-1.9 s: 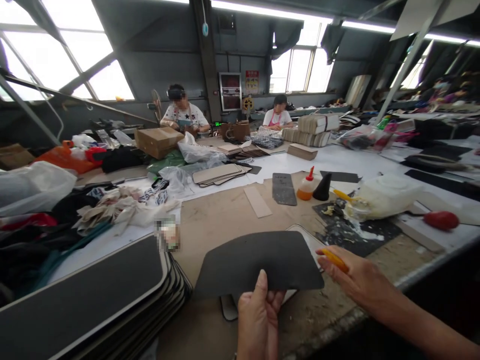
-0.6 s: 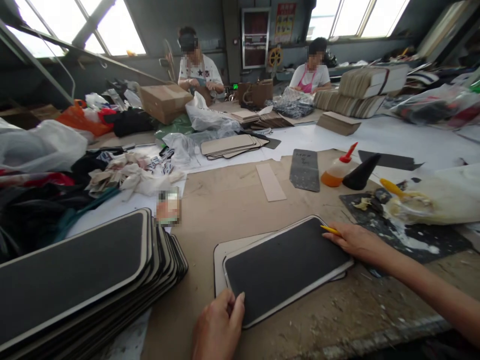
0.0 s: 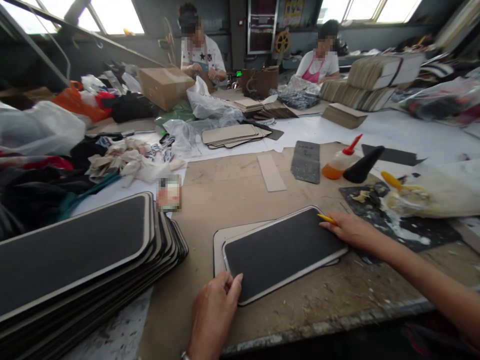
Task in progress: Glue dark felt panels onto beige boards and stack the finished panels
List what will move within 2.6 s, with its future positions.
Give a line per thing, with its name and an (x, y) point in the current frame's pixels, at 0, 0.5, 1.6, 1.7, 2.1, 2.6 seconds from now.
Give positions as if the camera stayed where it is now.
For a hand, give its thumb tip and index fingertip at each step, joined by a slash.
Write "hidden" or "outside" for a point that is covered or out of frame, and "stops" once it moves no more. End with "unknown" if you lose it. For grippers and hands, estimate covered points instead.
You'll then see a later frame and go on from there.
dark felt panel: (282, 253) (280, 256) (272, 254) (268, 257) (266, 256) (264, 257)
beige board with rounded corners: (283, 256) (286, 258) (270, 264) (266, 266) (264, 263) (260, 262)
yellow hand tool: (327, 219) (326, 219) (334, 233) (337, 232) (331, 229) (330, 231)
left hand: (237, 277)/(233, 297) (237, 276)/(233, 297) (217, 277)/(216, 281) (213, 276)/(209, 285) (211, 273)/(205, 284) (204, 275)/(201, 287)
right hand: (324, 224)/(322, 224) (325, 225)/(325, 226) (328, 236)/(332, 244) (327, 236)/(331, 246) (323, 234)/(328, 245) (318, 236)/(328, 250)

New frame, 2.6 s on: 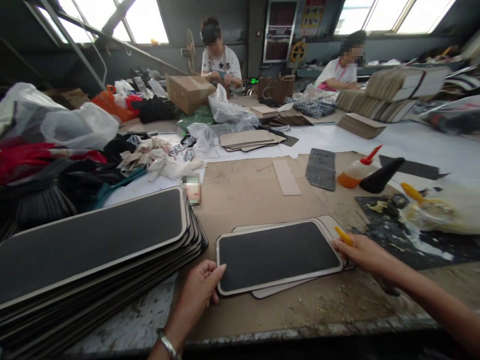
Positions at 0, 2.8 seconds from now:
dark felt panel: (277, 256) (96, 235)
beige board with rounded corners: (277, 258) (98, 238)
yellow hand tool: (344, 236) (259, 217)
right hand: (332, 240)/(342, 254) (243, 219)/(256, 230)

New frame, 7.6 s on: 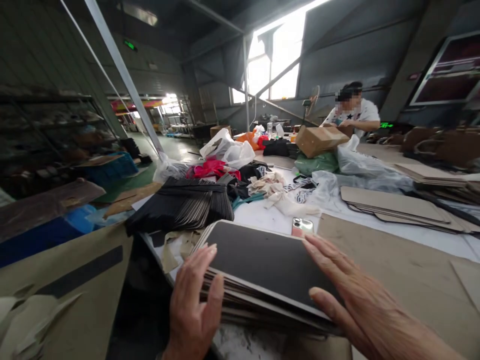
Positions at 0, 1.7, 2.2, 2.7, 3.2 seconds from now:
dark felt panel: (270, 266) (277, 294) (281, 295) (282, 304) (261, 268)
beige board with rounded corners: (270, 268) (276, 297) (281, 298) (282, 308) (261, 271)
stack of felt-covered boards: (266, 290) (268, 282) (272, 282) (274, 292) (257, 251)
left hand: (217, 280)/(217, 256) (207, 248)/(213, 257) (209, 248)/(216, 254) (191, 236)/(193, 249) (201, 248)/(208, 226)
right hand: (311, 291)/(303, 242) (330, 286)/(332, 301) unknown

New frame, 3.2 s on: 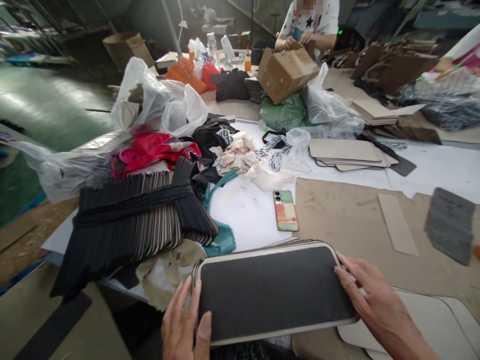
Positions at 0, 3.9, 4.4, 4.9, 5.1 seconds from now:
dark felt panel: (271, 292) (232, 323) (261, 198) (268, 216) (268, 216)
beige board with rounded corners: (271, 294) (232, 326) (261, 200) (268, 217) (268, 217)
right hand: (340, 274)/(333, 258) (301, 286)/(293, 282) (300, 181)/(302, 185) (309, 204)/(309, 206) (328, 230)/(323, 230)

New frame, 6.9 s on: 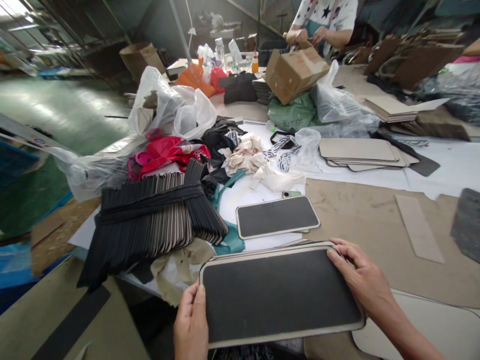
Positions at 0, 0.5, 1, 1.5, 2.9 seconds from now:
left hand: (201, 285)/(204, 283) (206, 286)/(209, 284) (207, 287)/(211, 285) (208, 286)/(211, 282) (242, 295)/(230, 261)
right hand: (331, 252)/(333, 258) (334, 255)/(330, 254) (331, 254)/(330, 256) (331, 254)/(330, 256) (297, 282)/(293, 247)

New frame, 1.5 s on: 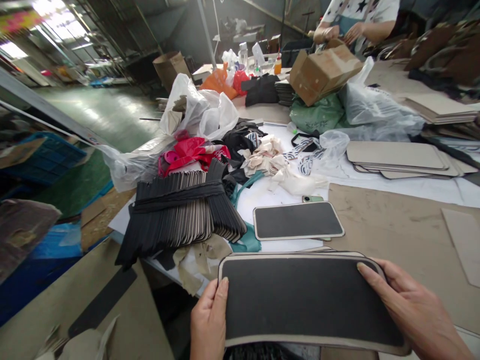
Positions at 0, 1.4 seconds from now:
stack of felt-covered boards: (307, 300) (296, 293)
left hand: (229, 279)/(230, 277) (260, 293)/(250, 258)
right hand: (360, 264)/(357, 267) (319, 289)/(315, 252)

